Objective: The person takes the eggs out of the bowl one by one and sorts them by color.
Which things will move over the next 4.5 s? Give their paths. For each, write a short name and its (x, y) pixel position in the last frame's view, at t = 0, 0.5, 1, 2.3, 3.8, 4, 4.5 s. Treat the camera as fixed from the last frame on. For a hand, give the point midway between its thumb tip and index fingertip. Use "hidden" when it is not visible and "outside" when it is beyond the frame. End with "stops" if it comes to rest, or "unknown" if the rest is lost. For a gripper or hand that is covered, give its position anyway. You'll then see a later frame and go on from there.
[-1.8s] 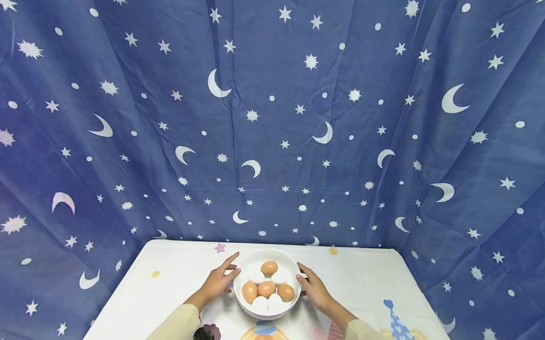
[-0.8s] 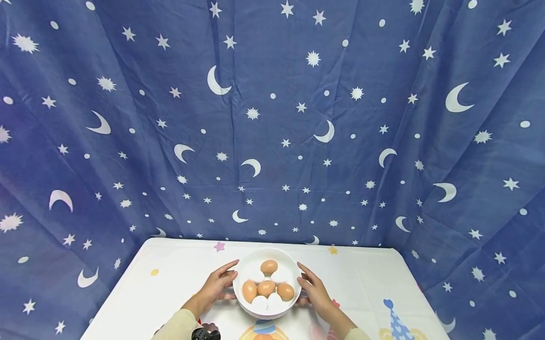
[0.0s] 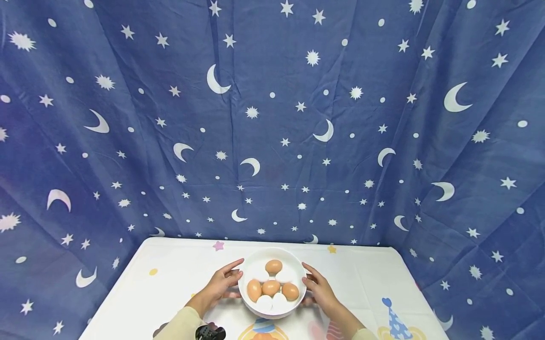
brown egg: (290, 292) (290, 292) (290, 292) (282, 289) (280, 288) stops
right hand: (302, 270) (302, 275) (292, 278) (280, 286) stops

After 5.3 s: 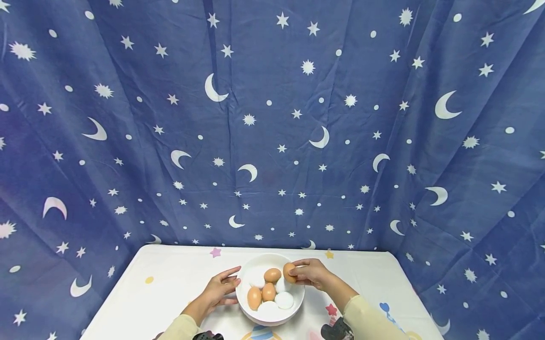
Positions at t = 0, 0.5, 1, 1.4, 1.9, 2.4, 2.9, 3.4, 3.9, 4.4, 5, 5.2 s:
brown egg: (290, 273) (306, 264) (319, 275) (321, 281) stops
right hand: (289, 270) (306, 262) (319, 272) (321, 277) (322, 279) (325, 274) (306, 256) (278, 260) (271, 269) (270, 273) stops

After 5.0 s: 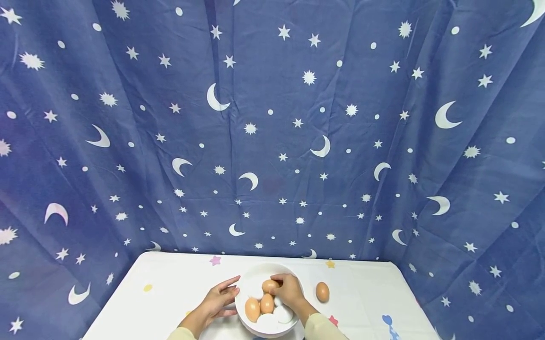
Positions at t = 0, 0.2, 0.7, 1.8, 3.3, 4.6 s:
brown egg: (270, 286) (270, 286) (270, 287) (281, 276) (340, 290) (336, 293)
right hand: (269, 284) (269, 284) (268, 285) (280, 274) (339, 287) (339, 290)

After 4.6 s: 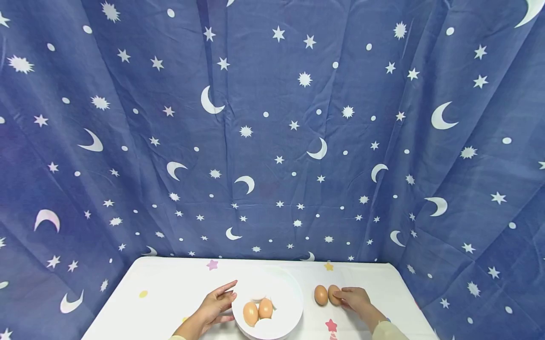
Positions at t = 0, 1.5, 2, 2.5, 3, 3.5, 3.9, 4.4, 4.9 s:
brown egg: (266, 308) (266, 308) (264, 309) (264, 307) (263, 308) (264, 307) (265, 306) (276, 299) (301, 281)
right hand: (338, 292) (269, 296) (264, 301) (262, 304) (262, 305) (262, 305) (266, 303) (275, 297) (301, 279)

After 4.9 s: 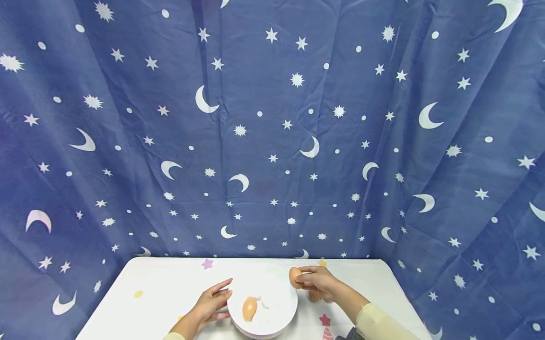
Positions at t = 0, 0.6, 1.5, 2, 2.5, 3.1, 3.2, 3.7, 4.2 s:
brown egg: (295, 278) (334, 274) (341, 290) stops
right hand: (296, 276) (334, 271) (341, 288) (339, 287) (345, 275) (284, 274) (276, 280) (253, 297) (247, 304)

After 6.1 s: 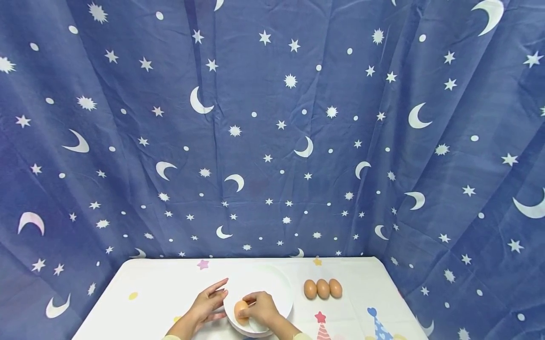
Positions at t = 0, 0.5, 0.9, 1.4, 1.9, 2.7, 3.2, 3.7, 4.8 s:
brown egg: (242, 312) (242, 306) (249, 303) (264, 289) (306, 262) (349, 275) (348, 288) stops
right hand: (239, 308) (240, 303) (247, 300) (262, 286) (305, 260) (350, 271) (348, 283) (350, 285) (354, 278)

